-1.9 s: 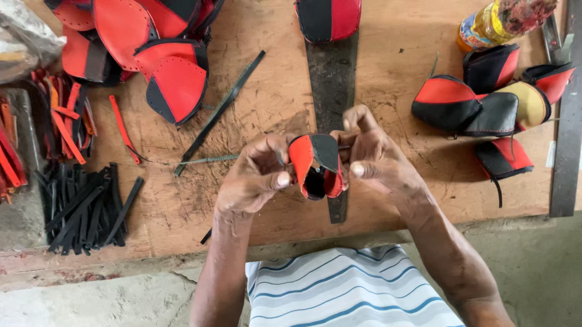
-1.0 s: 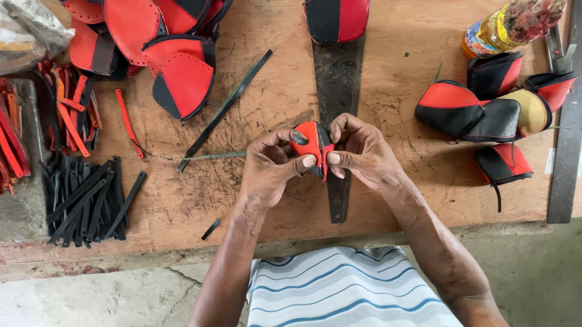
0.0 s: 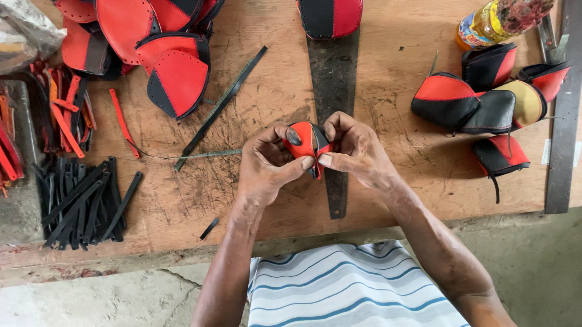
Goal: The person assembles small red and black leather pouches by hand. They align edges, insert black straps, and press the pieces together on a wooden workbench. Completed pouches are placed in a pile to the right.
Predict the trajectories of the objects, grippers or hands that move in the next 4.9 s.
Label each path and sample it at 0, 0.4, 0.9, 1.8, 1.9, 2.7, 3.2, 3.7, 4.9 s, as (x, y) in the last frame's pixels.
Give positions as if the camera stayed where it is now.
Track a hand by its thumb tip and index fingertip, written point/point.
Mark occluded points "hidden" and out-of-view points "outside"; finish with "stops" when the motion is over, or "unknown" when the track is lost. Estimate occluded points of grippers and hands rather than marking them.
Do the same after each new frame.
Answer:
left hand: (309, 160)/(297, 140) (309, 161)/(299, 144) (308, 157)/(298, 140) (309, 156)/(301, 139) (310, 154)/(301, 140) (314, 138)/(313, 110) (315, 142)/(315, 114) (317, 146)/(319, 115) (314, 150)/(316, 125)
right hand: (323, 159)/(333, 138) (321, 161)/(335, 139) (329, 154)/(334, 138) (322, 158)/(324, 130) (324, 157)/(325, 132) (327, 136)/(329, 117) (328, 139)/(331, 128) (329, 143)/(334, 133) (330, 147)/(331, 142)

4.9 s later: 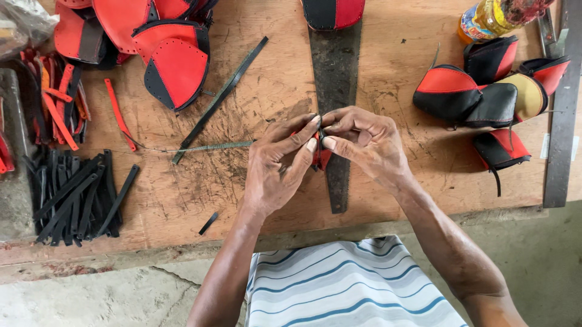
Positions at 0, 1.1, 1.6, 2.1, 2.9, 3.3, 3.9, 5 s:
red and black leather pouch: (317, 145) (315, 148) (310, 150) (311, 151) (307, 153) (308, 156) (311, 161) (317, 128)
left hand: (314, 145)/(316, 119) (317, 158)/(321, 133) (314, 165)/(300, 117) (317, 169)/(309, 103) (317, 168)/(321, 118) (320, 172)/(322, 116) (319, 178)/(319, 121) (297, 142)/(290, 130)
right hand: (330, 142)/(331, 137) (330, 156)/(333, 150) (330, 165)/(332, 144) (334, 167)/(332, 148) (328, 173)/(328, 154) (330, 173)/(330, 157) (334, 177)/(333, 164) (335, 144)/(350, 107)

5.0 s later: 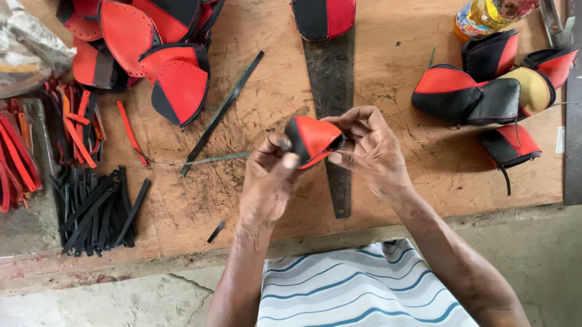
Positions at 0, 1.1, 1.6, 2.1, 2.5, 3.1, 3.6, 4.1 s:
red and black leather pouch: (314, 142) (319, 135) (314, 140) (305, 144) (303, 150) (302, 151) (308, 140) (309, 140)
left hand: (295, 156)/(288, 145) (317, 150)/(306, 114) (319, 152)/(285, 108) (316, 157)/(297, 112) (314, 162)/(301, 113) (313, 166)/(294, 114) (313, 150)/(299, 130) (312, 149)/(301, 122)
right hand: (332, 156)/(345, 120) (332, 142)/(334, 131) (332, 142)/(335, 134) (327, 145)/(330, 137) (327, 152)/(328, 144) (325, 165)/(331, 152) (323, 151)/(333, 140) (324, 150)/(332, 146)

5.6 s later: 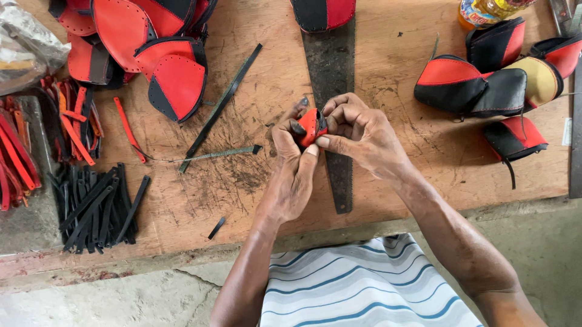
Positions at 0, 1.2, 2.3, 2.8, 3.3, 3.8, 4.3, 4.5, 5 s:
red and black leather pouch: (309, 128) (309, 127) (315, 126) (316, 126) (317, 129) (320, 143) (322, 148) stops
left hand: (309, 145)/(296, 114) (306, 142)/(300, 119) (311, 135)/(310, 100) (312, 136)/(309, 102) (313, 135)/(310, 105) (322, 144)/(322, 114) (318, 143)/(326, 116) (319, 139)/(324, 114) (319, 144)/(324, 118)
right hand: (320, 146)/(334, 138) (322, 140)/(333, 137) (324, 134)/(332, 132) (323, 133)/(330, 131) (322, 136)/(336, 129) (333, 135)/(337, 132) (329, 142)/(337, 136) stops

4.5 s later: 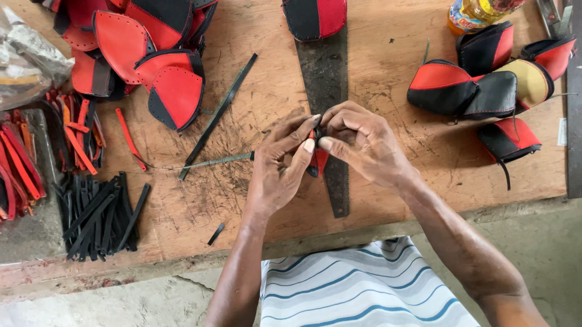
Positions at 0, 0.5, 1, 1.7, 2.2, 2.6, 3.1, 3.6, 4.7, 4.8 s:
red and black leather pouch: (316, 153) (316, 154) (308, 149) (305, 159) (304, 162) (311, 170) (334, 183) (311, 169) (319, 176) (319, 176)
left hand: (312, 143)/(316, 119) (312, 149)/(316, 123) (313, 153)/(287, 107) (309, 164)/(304, 137) (317, 173)/(311, 146) (315, 178)/(316, 148) (328, 199)/(349, 149) (315, 173)/(316, 130) (326, 187)/(329, 156) (326, 186)/(328, 156)
right hand: (323, 143)/(327, 139) (324, 144)/(330, 145) (326, 151)/(332, 146) (325, 161)/(327, 152) (325, 170)/(326, 154) (330, 177)/(332, 159) (350, 180)/(364, 157) (337, 173)/(334, 159) (341, 186)/(344, 172) (341, 186)/(340, 171)

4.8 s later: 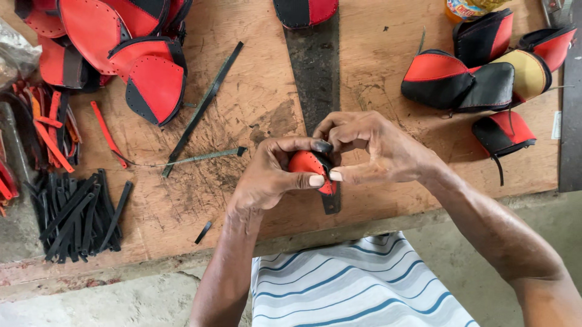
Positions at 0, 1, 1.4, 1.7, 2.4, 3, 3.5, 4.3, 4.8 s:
red and black leather pouch: (312, 171) (304, 170) (303, 172) (303, 171) (304, 172) (298, 167) (296, 137) (253, 210) (226, 188)
thin dark leather lace with wire needle: (197, 157) (197, 157) (197, 157) (197, 157) (197, 157) (197, 157) (197, 157) (197, 157) (184, 144)
left hand: (320, 181)/(322, 150) (312, 185)/(314, 158) (309, 187)/(317, 156) (312, 184)/(319, 154) (314, 191)/(320, 163) (314, 182)/(311, 155) (291, 148)/(282, 134) (255, 198)/(262, 178) (203, 170)/(217, 163)
right hand: (334, 182)/(334, 166) (325, 184)/(330, 171) (324, 184)/(330, 170) (325, 181)/(331, 167) (327, 190)/(333, 176) (316, 179)/(327, 167) (323, 169)/(313, 124) (265, 166)/(254, 153) (235, 171)/(228, 164)

